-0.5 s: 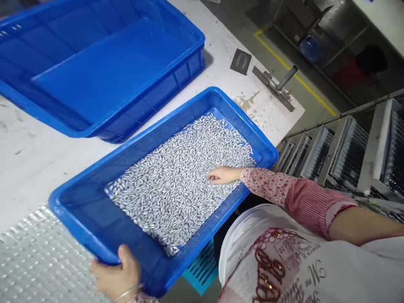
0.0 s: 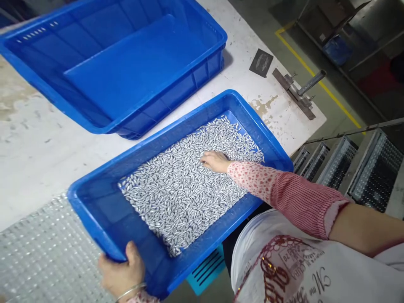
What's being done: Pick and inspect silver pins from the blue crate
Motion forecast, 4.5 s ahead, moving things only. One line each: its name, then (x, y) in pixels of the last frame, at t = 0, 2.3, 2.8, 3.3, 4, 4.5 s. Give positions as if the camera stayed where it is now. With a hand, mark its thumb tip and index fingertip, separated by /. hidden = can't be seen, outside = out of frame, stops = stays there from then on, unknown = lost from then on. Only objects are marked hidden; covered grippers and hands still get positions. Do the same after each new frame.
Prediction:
right hand: (205, 164)/(203, 164) (226, 137)/(223, 135) (188, 158)/(186, 156) (177, 175)/(175, 174) (146, 180)/(139, 173) (212, 190)/(202, 188)

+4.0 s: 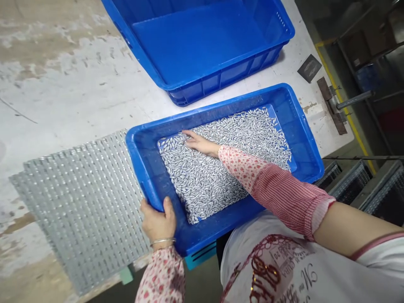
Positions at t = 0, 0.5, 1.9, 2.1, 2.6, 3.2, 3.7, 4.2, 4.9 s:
blue crate of silver pins: (224, 162) (220, 159) (232, 158) stops
small silver pin: hidden hidden (239, 204) (247, 202) (255, 201) (256, 202) (257, 198) (256, 203) (251, 213)
left hand: (168, 198)/(144, 198) (169, 198)/(146, 196) (243, 207)/(237, 204) (250, 207)/(244, 203) (256, 205)/(251, 201) (256, 205)/(255, 208) (246, 218)/(244, 230) (246, 224)/(242, 218) (248, 216)/(244, 214)
right hand: (186, 144)/(181, 136) (239, 172)/(230, 167) (244, 208)/(238, 203) (251, 204)/(246, 201) (260, 204)/(252, 199) (260, 206)/(253, 202) (262, 199)/(251, 199) (258, 205)/(251, 202) (255, 214)/(250, 213)

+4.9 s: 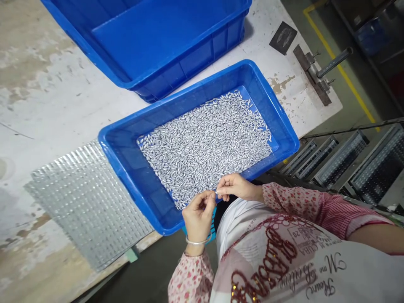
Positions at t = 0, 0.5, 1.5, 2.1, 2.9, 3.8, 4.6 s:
left hand: (214, 196)/(214, 195) (214, 195)/(215, 195) (214, 192)/(215, 195) (215, 193)/(215, 194) (214, 190)/(214, 191) (215, 189)/(214, 190) (198, 192)/(196, 189)
right hand: (216, 193)/(218, 193) (216, 191)/(218, 193) (217, 190)/(219, 192) (217, 190)/(218, 192) (217, 188)/(218, 190) (216, 187)/(217, 190) (248, 150)/(246, 150)

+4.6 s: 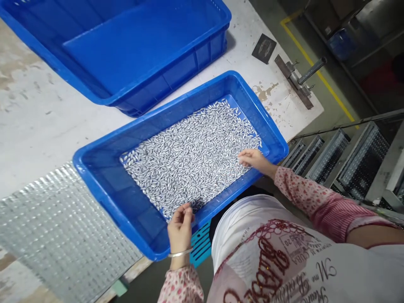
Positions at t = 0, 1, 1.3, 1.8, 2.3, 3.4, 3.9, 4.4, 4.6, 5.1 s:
blue crate of silver pins: (188, 160) (196, 150) (196, 151) (195, 155) (196, 160) (186, 157) (194, 146) (196, 146) (196, 148) (194, 149)
left hand: (191, 208)/(189, 205) (170, 219)/(168, 216) (139, 237)/(139, 237) (133, 247)/(138, 247) (133, 248)/(137, 245) unknown
right hand: (240, 159)/(238, 158) (275, 137)/(274, 131) (275, 137)/(274, 131) (276, 137)/(272, 130) (276, 137)/(273, 131) (274, 136)/(273, 132) (273, 136)/(271, 132) (273, 136)/(270, 133) stops

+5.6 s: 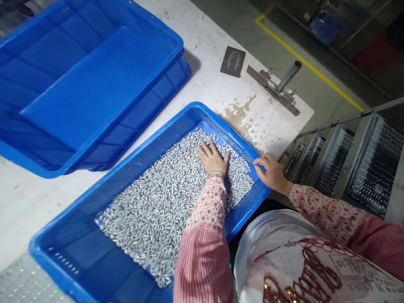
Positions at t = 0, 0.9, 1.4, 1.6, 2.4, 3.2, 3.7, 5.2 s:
left hand: (229, 152)/(211, 143) (188, 160)/(188, 160) (191, 159)/(190, 160) (192, 160)/(191, 159) (235, 185)/(235, 186) (177, 217)/(173, 215) (194, 190)/(169, 190) (188, 181)/(188, 179)
right hand: (258, 166)/(254, 165) (257, 166)/(254, 165) (257, 167)/(254, 165) (257, 167)/(254, 166) (235, 184)/(234, 184) unknown

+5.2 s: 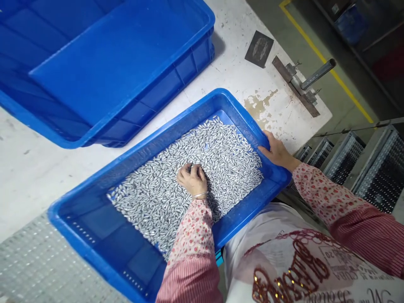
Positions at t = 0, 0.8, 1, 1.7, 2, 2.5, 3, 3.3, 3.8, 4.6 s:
small silver pin: hidden hidden hidden (220, 175) (227, 186) (227, 191) (228, 195) (230, 196) (235, 194) (229, 191)
left hand: (200, 167)/(199, 165) (204, 167)/(202, 166) (204, 166)/(203, 166) (220, 178)/(219, 177) (226, 190)/(225, 188) (224, 197)/(222, 191) (224, 201)/(225, 196) (227, 201)/(230, 197) (232, 201)/(236, 197) (227, 196)/(224, 192)
right hand: (259, 147)/(261, 131) (259, 147)/(261, 131) (260, 147)/(261, 132) (237, 172)/(232, 167) (229, 186)/(228, 185) (231, 193)/(229, 191) (232, 196)/(230, 195) (231, 197)/(230, 197) (234, 195)/(236, 195) (235, 184)/(236, 189)

